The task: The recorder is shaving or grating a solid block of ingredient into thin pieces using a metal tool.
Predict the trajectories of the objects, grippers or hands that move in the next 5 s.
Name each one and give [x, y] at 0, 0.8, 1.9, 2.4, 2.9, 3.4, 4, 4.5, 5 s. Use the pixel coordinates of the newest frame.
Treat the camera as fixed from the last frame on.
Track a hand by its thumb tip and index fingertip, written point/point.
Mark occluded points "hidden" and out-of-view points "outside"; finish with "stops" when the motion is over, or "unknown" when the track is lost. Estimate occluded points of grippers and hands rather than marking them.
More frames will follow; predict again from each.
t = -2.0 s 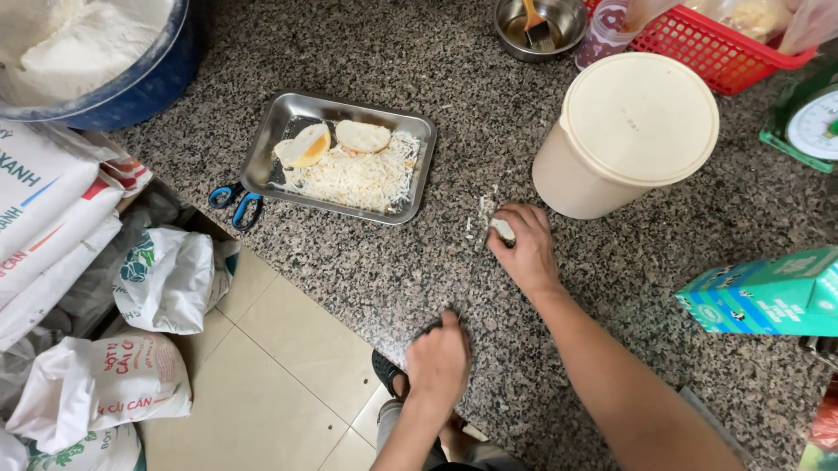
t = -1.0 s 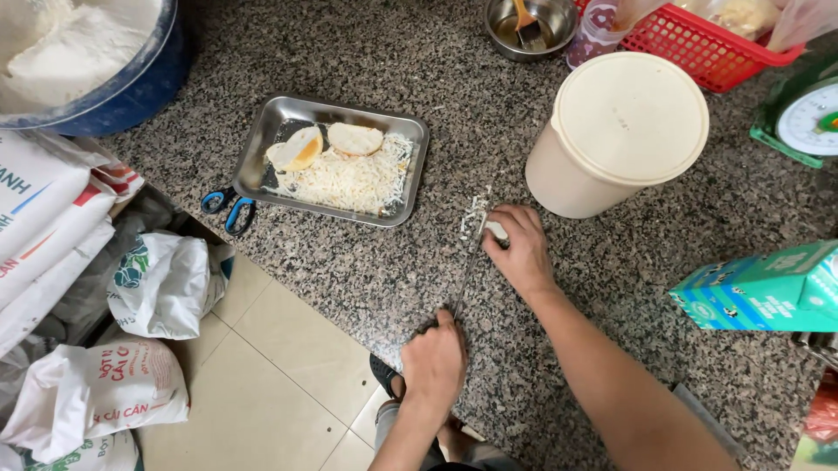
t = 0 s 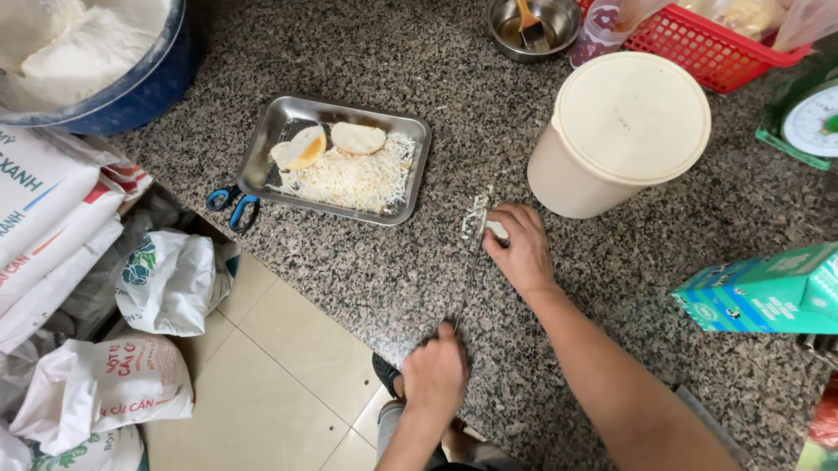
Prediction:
left hand: [449, 348]/[444, 344] [457, 325]/[447, 331] [450, 326]/[447, 323] [444, 348]/[443, 342] [434, 365]/[430, 358] [453, 328]/[448, 327] [448, 338]/[446, 333] [447, 347]/[444, 340] [438, 368]/[436, 357]

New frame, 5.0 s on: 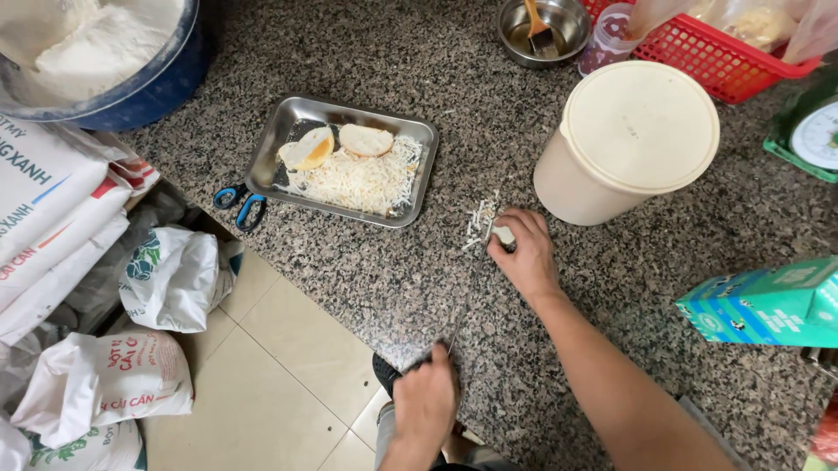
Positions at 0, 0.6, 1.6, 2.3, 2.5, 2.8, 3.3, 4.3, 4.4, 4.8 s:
long metal knife: [462, 301] [474, 276] [473, 279] [461, 298] [468, 280] [474, 277] [473, 278] [469, 288] [472, 280] [461, 289]
left hand: [439, 371]/[436, 360] [452, 336]/[447, 331] [451, 341]/[449, 334] [441, 365]/[435, 361] [455, 336]/[445, 339] [458, 332]/[449, 333] [461, 330]/[450, 335] [447, 351]/[442, 347] [449, 343]/[446, 338] [446, 346]/[436, 352]

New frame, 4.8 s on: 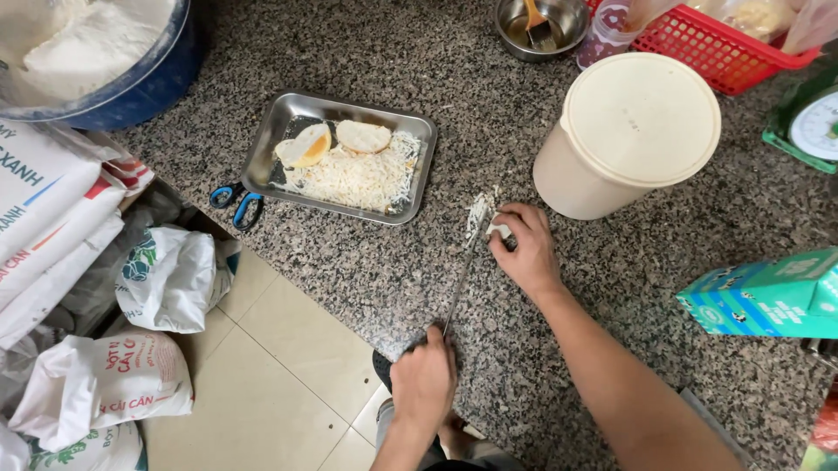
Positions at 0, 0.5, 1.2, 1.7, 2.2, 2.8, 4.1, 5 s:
long metal knife: [460, 285] [473, 274] [469, 288] [466, 292] [460, 299] [473, 276] stops
left hand: [445, 343]/[435, 349] [453, 335]/[447, 328] [454, 347]/[447, 343] [446, 355]/[442, 351] [438, 370]/[431, 361] [451, 337]/[446, 330] stops

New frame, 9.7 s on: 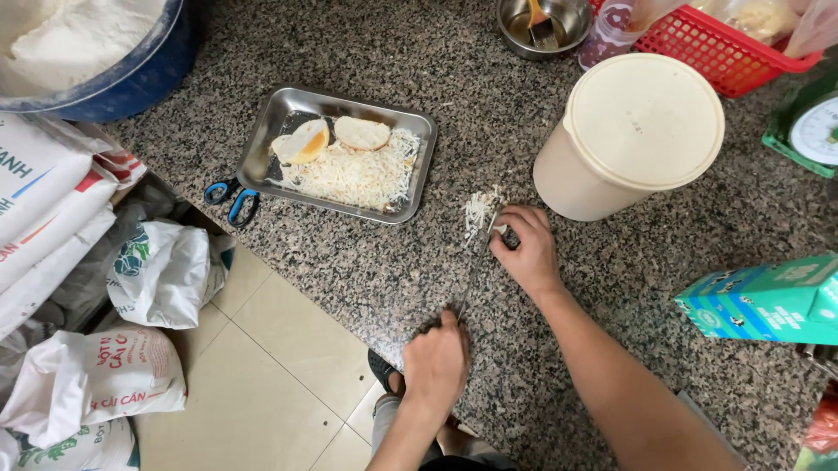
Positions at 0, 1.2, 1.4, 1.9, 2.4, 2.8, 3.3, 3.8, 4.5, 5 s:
long metal knife: [470, 273] [469, 278] [471, 275] [464, 291] [472, 273] [472, 275] [470, 283] [467, 289] [462, 284] [472, 278]
left hand: [453, 331]/[445, 325] [447, 341]/[444, 335] [449, 336]/[446, 332] [440, 358]/[437, 353] [464, 321]/[450, 330] [463, 323]/[450, 334] [459, 335]/[448, 343] [448, 353]/[442, 350] [449, 340]/[438, 348] [462, 331]/[449, 338]

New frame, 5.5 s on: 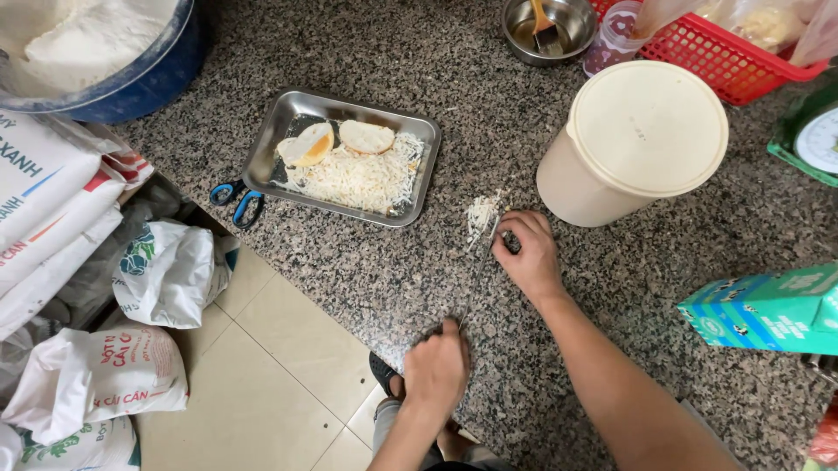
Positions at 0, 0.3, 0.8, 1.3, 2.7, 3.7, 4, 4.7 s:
long metal knife: [473, 280] [479, 269] [476, 272] [463, 286] [480, 267] [463, 284] [452, 292] [445, 292]
small white cheese block: [498, 232] [499, 232] [499, 233] [497, 232] [499, 229] [493, 229] [504, 249] [504, 249]
left hand: [454, 336]/[447, 340] [463, 323]/[456, 326] [459, 331]/[453, 330] [451, 339]/[438, 348] [463, 318]/[456, 319] [438, 358]/[437, 346] [431, 340]/[419, 345] [424, 340]/[413, 338]
right hand: [499, 237]/[501, 230] [499, 237]/[502, 230] [500, 237]/[503, 230] [500, 238]/[502, 230] [501, 236]/[505, 228] [498, 235]/[503, 232] [505, 258]/[510, 254] [502, 259]/[508, 256]

